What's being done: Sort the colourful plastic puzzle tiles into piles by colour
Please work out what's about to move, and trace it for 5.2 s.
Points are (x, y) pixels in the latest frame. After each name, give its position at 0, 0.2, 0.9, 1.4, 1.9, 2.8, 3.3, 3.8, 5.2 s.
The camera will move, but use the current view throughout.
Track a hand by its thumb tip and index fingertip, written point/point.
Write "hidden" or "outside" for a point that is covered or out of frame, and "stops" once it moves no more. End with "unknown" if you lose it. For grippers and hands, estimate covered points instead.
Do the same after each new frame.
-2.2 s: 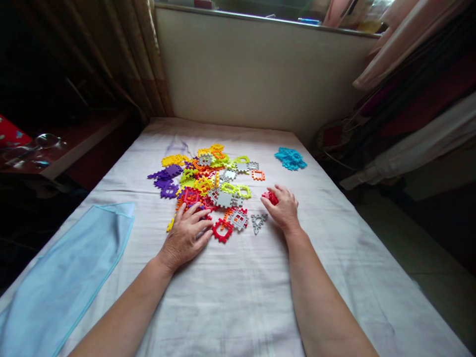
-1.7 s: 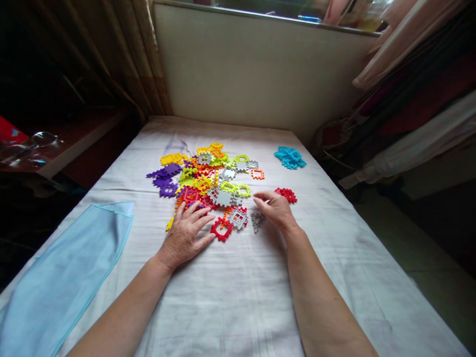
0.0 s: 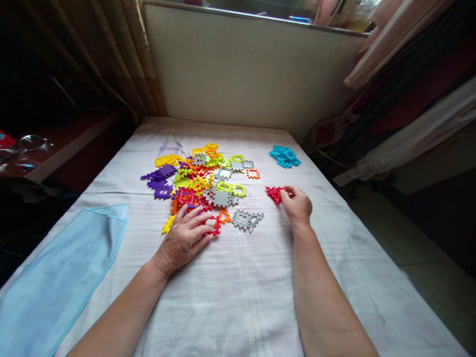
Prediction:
red tile with round hole: (212, 225) (212, 223) (258, 192) (281, 197) hidden hidden hidden hidden hidden
red puzzle tile: hidden hidden hidden hidden hidden hidden hidden (199, 230) (258, 196)
purple frame tile: hidden hidden hidden (194, 213) (201, 226) (201, 234) (201, 234) (197, 234) hidden
left hand: (209, 235)/(215, 231) (208, 233)/(213, 230) (198, 224)/(202, 208) (183, 217)/(179, 200) (196, 228)/(199, 219) (193, 230)/(186, 202) (194, 231)/(192, 211) (189, 231)/(190, 227) (194, 232)/(199, 219)
right hand: (283, 190)/(282, 189) (269, 188)/(266, 189) (263, 191)/(261, 191) (291, 192)/(290, 191) (213, 216)/(210, 204) (202, 213)/(199, 202) (202, 216)/(199, 216) unknown

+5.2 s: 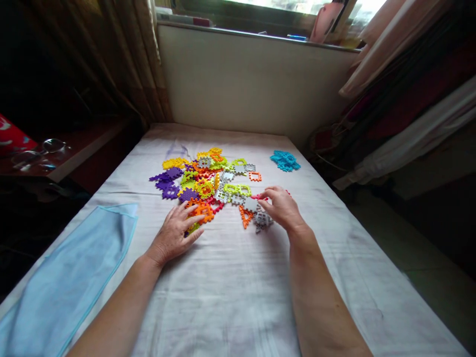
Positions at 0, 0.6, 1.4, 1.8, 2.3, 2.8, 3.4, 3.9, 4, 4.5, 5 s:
red frame tile: (215, 205) (215, 205) (237, 196) (284, 201) hidden hidden hidden hidden hidden hidden hidden
red window tile: hidden hidden hidden hidden hidden (207, 201) (207, 201) (204, 202) (203, 200) (278, 185) hidden
left hand: (201, 230)/(205, 218) (199, 227)/(201, 226) (198, 225)/(200, 226) (195, 222)/(198, 225) (187, 215)/(192, 217) (200, 201)/(201, 192) (182, 194)/(188, 193) (185, 193)/(188, 191) stops
right hand: (259, 201)/(258, 202) (267, 194)/(265, 194) (238, 202)/(237, 204) (287, 195)/(286, 196) (212, 195)/(210, 183) (234, 194)/(234, 189) (217, 198)/(216, 199) (208, 203)/(207, 203) (208, 198)/(207, 200) (282, 177)/(279, 182) (273, 178)/(271, 180)

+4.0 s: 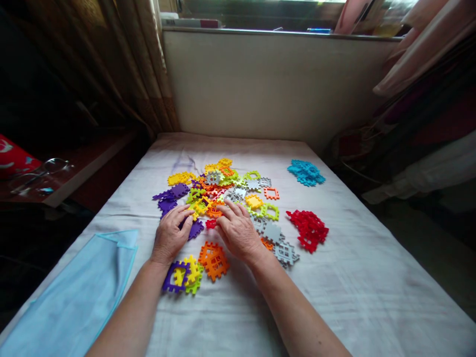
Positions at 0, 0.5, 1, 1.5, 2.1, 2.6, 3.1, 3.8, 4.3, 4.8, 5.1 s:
red window tile: (212, 224) (301, 207) hidden hidden hidden hidden hidden hidden hidden hidden hidden
red puzzle tile: hidden hidden hidden hidden (211, 216) (270, 194) (299, 213) hidden hidden hidden hidden
left hand: (191, 217)/(195, 213) (194, 218)/(196, 214) (194, 218)/(197, 214) (200, 222)/(203, 210) (195, 219)/(196, 223) (198, 222)/(198, 228) (194, 218)/(196, 217) (194, 219)/(197, 221) stops
right hand: (218, 225)/(216, 226) (308, 198)/(304, 202) (296, 199)/(293, 200) (211, 233)/(209, 225) (219, 220)/(219, 222) (281, 201)/(280, 202) (310, 208)/(310, 213) (210, 188)/(206, 187) (221, 185)/(219, 181) (231, 184)/(229, 182) (216, 195)/(217, 195)

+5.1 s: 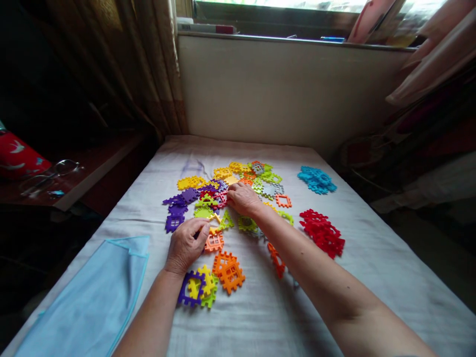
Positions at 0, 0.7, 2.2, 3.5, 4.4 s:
red puzzle tile: (224, 198) (275, 189) hidden hidden hidden
left hand: (207, 225)/(210, 228) (208, 225)/(209, 228) (205, 224)/(209, 228) (198, 221)/(203, 223) (197, 220)/(202, 222)
right hand: (227, 201)/(228, 200) (277, 186)/(274, 192) (223, 207)/(222, 197) (231, 203)/(225, 201) (253, 191)/(253, 194)

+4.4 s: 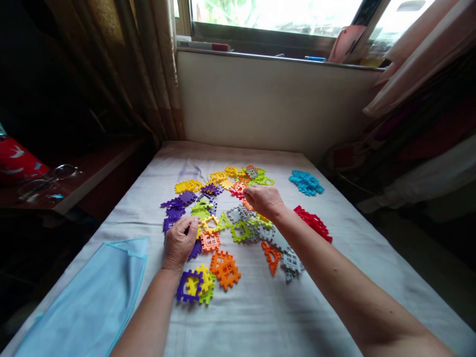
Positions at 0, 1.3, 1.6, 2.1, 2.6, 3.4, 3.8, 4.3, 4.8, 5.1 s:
pile of red tiles: (314, 225) (316, 218) (321, 220) (331, 212) (325, 210) (333, 214) stops
heap of mixed-colour tiles: (220, 213) (220, 213) (220, 213) (220, 213) (220, 213) (224, 218) (226, 220) (216, 227) (224, 231) (229, 231)
left hand: (194, 221)/(199, 223) (198, 222)/(200, 223) (198, 222)/(199, 223) (198, 222)/(200, 223) (198, 222)/(200, 223) (176, 215)/(170, 206) (179, 215)/(173, 206) (178, 214)/(169, 206) (181, 213)/(174, 203) (185, 215)/(180, 204)
right hand: (247, 194)/(247, 197) (309, 209)/(307, 205) (303, 214)/(302, 207) (307, 216)/(305, 209) (312, 216)/(323, 205) unknown

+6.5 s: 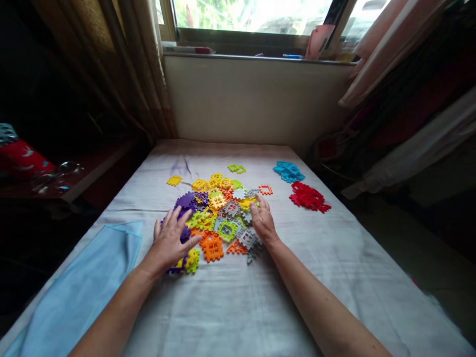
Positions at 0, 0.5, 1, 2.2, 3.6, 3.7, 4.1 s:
grey window tile: (249, 239) (235, 248) (238, 250) (279, 225) stops
grey triangular tile: (263, 245) (263, 245) hidden (243, 253) (283, 221) stops
orange triangular tile: (237, 248) (226, 256) stops
purple frame tile: (177, 264) hidden hidden (187, 252) stops
left hand: (196, 235)/(189, 213) (205, 234)/(194, 216) (204, 243)/(204, 228) (171, 231)/(171, 221) (174, 230)/(176, 223) stops
right hand: (252, 203)/(254, 193) (253, 224)/(246, 214) (230, 260)/(230, 241) (240, 260)/(242, 248) (242, 225)/(240, 216) (241, 227)/(238, 219) (250, 222)/(244, 214)

